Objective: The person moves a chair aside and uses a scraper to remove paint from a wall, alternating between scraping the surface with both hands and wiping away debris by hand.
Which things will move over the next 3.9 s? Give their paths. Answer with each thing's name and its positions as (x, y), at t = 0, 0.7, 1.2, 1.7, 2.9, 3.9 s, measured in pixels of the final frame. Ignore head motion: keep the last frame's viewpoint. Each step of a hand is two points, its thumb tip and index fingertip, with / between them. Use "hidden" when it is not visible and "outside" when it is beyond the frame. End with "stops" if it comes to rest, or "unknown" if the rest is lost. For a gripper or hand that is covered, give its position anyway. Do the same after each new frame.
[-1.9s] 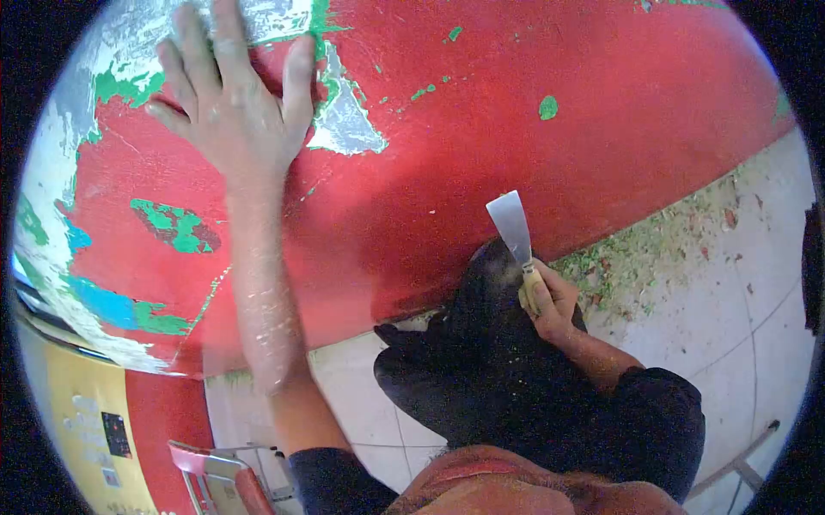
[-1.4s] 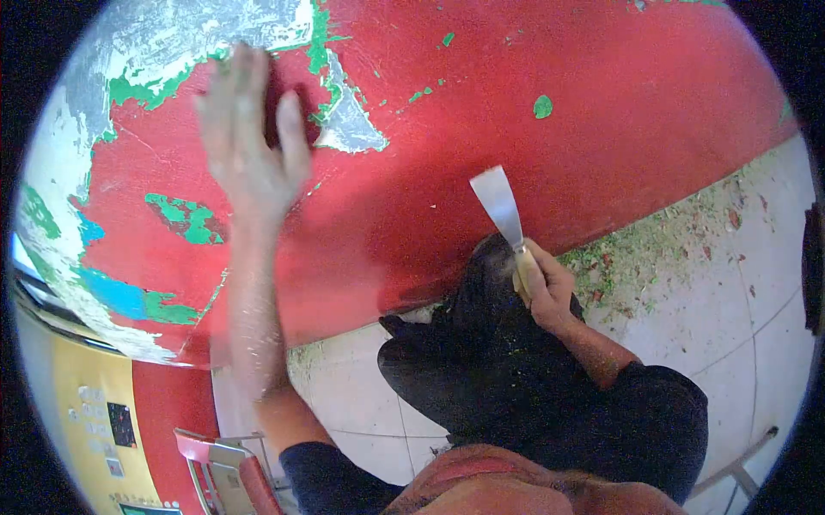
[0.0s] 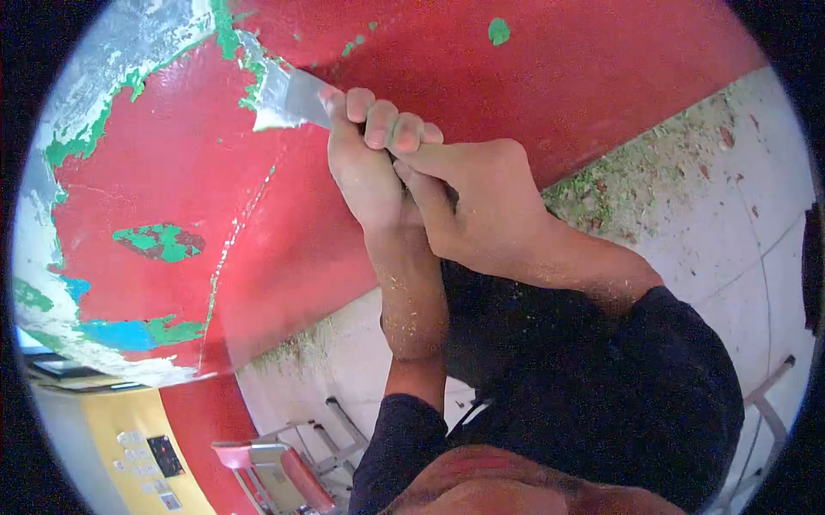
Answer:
metal paint scraper with wooden handle: (355, 121) (330, 120) (323, 126) (333, 122) (355, 138) (350, 155)
left hand: (312, 99)/(356, 110) (293, 88)/(334, 105) (307, 95)/(341, 115) (298, 86)/(340, 107) (312, 107)/(355, 129) (292, 124)/(354, 103)
right hand: (413, 176)/(409, 174) (389, 172)/(388, 170) (381, 168)/(367, 161) (393, 171)/(378, 162) (405, 189)/(396, 182) (396, 193)/(373, 149)

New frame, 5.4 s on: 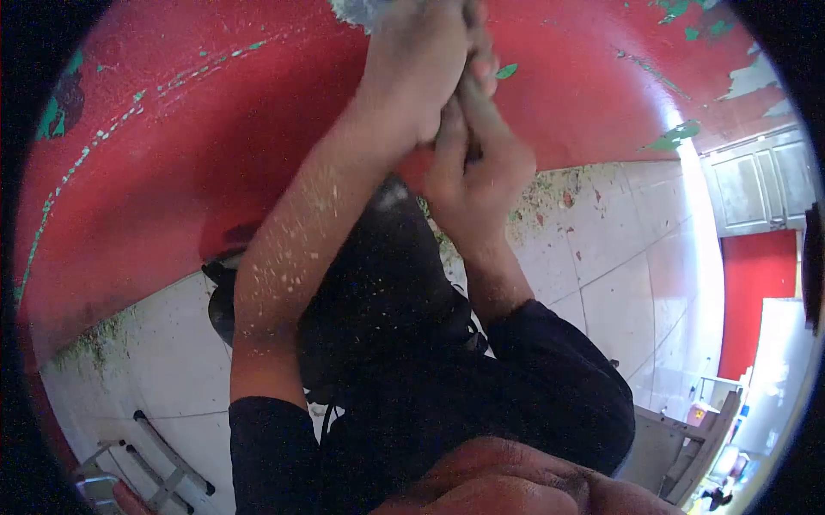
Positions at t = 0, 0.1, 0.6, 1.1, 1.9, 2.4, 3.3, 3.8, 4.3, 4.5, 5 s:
metal paint scraper with wooden handle: (451, 58) (449, 54) (431, 57) (423, 57) (409, 66) (429, 54) (447, 45) (497, 33) (518, 66) (534, 136) (456, 119)
left hand: outside/(477, 18) outside/(468, 10) outside/(450, 19) outside/(438, 17) (408, 2)/(434, 40) outside/(454, 29) outside outside/(523, 4) (526, 17)/(526, 39) (416, 5)/outside (400, 59)/(407, 69)
right hand: (453, 103)/(457, 60) (450, 105)/(451, 63) (426, 105)/(430, 70) (429, 93)/(423, 66) (419, 114)/(419, 76) (445, 92)/(453, 43) (451, 96)/(453, 52) (505, 80)/(504, 41) (538, 122)/(532, 86) (546, 177)/(540, 146) (467, 166)/(466, 125)

